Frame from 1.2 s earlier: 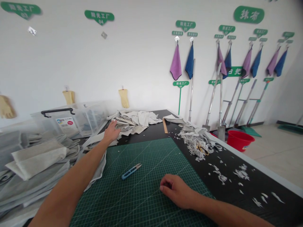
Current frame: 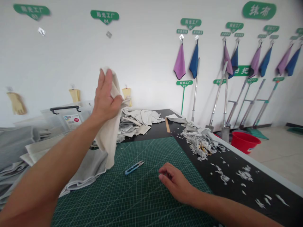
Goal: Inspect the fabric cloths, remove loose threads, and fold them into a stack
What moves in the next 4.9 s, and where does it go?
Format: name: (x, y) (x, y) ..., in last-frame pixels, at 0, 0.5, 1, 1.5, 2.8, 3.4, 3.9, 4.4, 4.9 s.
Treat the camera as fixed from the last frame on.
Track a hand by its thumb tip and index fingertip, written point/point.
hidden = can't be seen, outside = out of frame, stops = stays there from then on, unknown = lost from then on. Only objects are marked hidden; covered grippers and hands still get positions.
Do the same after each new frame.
cream cloth with rolled edges: (110, 126) (152, 134) (153, 170) (154, 164) (148, 153) (147, 156) (149, 160) stops
left hand: (122, 96)/(110, 71) (154, 116)/(150, 90) (148, 137)/(147, 129) (137, 137)/(141, 136) (130, 142)/(130, 138) (127, 142)/(127, 137) (127, 146)/(134, 135) (132, 147)/(130, 140) (129, 143)/(125, 142)
right hand: (161, 176)/(160, 175) (143, 151)/(143, 140) (155, 144)/(153, 144) (162, 138)/(160, 140) (167, 137)/(162, 135) (166, 140)/(163, 137) (174, 137)/(165, 132) (173, 142)/(168, 138) (166, 141)/(167, 133)

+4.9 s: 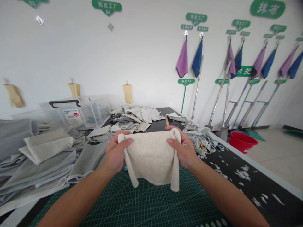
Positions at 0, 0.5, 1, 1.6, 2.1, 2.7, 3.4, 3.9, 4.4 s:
cream cloth with rolled edges: (151, 157) (151, 156) (150, 154) (151, 155) (159, 180) (162, 187) (162, 193) (161, 193) (158, 187)
left hand: (131, 139)/(127, 138) (126, 134)/(125, 135) (122, 134)/(120, 134) (122, 141)/(120, 137) (136, 157)/(138, 156) (141, 162)/(143, 158) (136, 217)/(144, 212) outside outside/(157, 203)
right hand: (169, 139)/(170, 130) (175, 130)/(175, 134) (177, 126)/(178, 131) (177, 126)/(178, 130) (174, 149)/(174, 149) (174, 158)/(171, 154) (188, 194)/(184, 197) (186, 224)/(170, 196) (173, 197)/(163, 190)

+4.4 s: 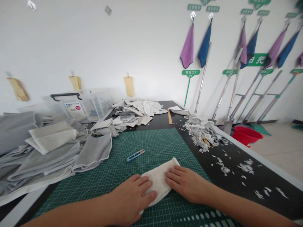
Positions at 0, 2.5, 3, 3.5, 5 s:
cream cloth with rolled edges: (159, 180) (90, 146) stops
smooth pale gray cloth: (102, 124) (102, 124) (101, 122) (103, 119) (170, 162)
left hand: (145, 214)/(157, 193) (86, 133)/(82, 135) (113, 128)/(112, 125) (111, 124)/(110, 122) (150, 179)/(161, 180)
right hand: (173, 188)/(164, 180) (159, 175)/(156, 169) (160, 177)/(156, 171) (160, 177)/(156, 172) (171, 152)/(169, 148)

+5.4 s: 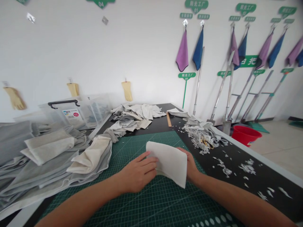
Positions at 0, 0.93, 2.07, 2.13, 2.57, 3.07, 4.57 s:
smooth pale gray cloth: (168, 161) (167, 178) (159, 165) (160, 165) (146, 164) hidden (78, 151)
heather gray cloth: (110, 135) (110, 135) (110, 135) (110, 135) (110, 135) (110, 135) (104, 137)
left hand: (151, 176)/(155, 176) (159, 179)/(168, 166) (150, 158)/(150, 151) (152, 161)/(153, 153) (136, 154)/(138, 153) unknown
right hand: (172, 155)/(171, 155) (172, 165)/(163, 171) (169, 159)/(164, 159) (170, 157)/(165, 157) (165, 161)/(162, 164) (163, 163)/(161, 170) (163, 168)/(161, 172)

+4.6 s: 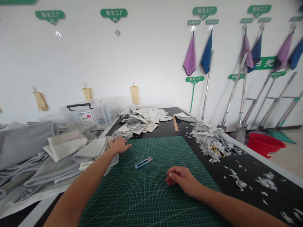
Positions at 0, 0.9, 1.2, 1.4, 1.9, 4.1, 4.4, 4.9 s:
heather gray cloth: (114, 139) (120, 127) (136, 118) (163, 149) (172, 163) (165, 145) (174, 131) (177, 166)
left hand: (131, 144)/(127, 143) (124, 128)/(123, 128) (133, 127)/(133, 121) (153, 155)/(157, 145) (165, 175)/(160, 152) (130, 134)/(132, 133) (137, 137)/(140, 134) (151, 140)/(154, 129)
right hand: (169, 173)/(168, 177) (169, 175)/(167, 177) (172, 173)/(168, 170) (177, 169)/(179, 149) (181, 160)/(187, 147) (206, 130)/(208, 129) (207, 95)/(210, 92) (180, 107)/(178, 103)

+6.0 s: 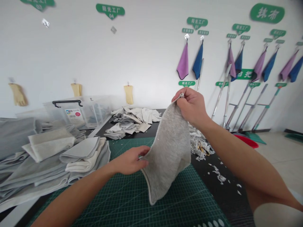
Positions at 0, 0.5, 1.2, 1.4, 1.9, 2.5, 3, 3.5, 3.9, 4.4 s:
heather gray cloth: (168, 153) (166, 170) (163, 187) (163, 188) (162, 183) stops
left hand: (147, 162)/(151, 155) (154, 159)/(155, 165) (152, 163)/(156, 167) (152, 163)/(155, 167) (149, 164)/(152, 168) (149, 165)/(152, 171) stops
right hand: (179, 101)/(174, 101) (172, 120)/(168, 119) (158, 162)/(155, 158) (158, 162)/(156, 164) (173, 148)/(172, 152) (179, 149)/(180, 151) (178, 167)/(173, 166) (176, 173)/(172, 171) (174, 171)/(173, 173) (191, 144)/(194, 149)

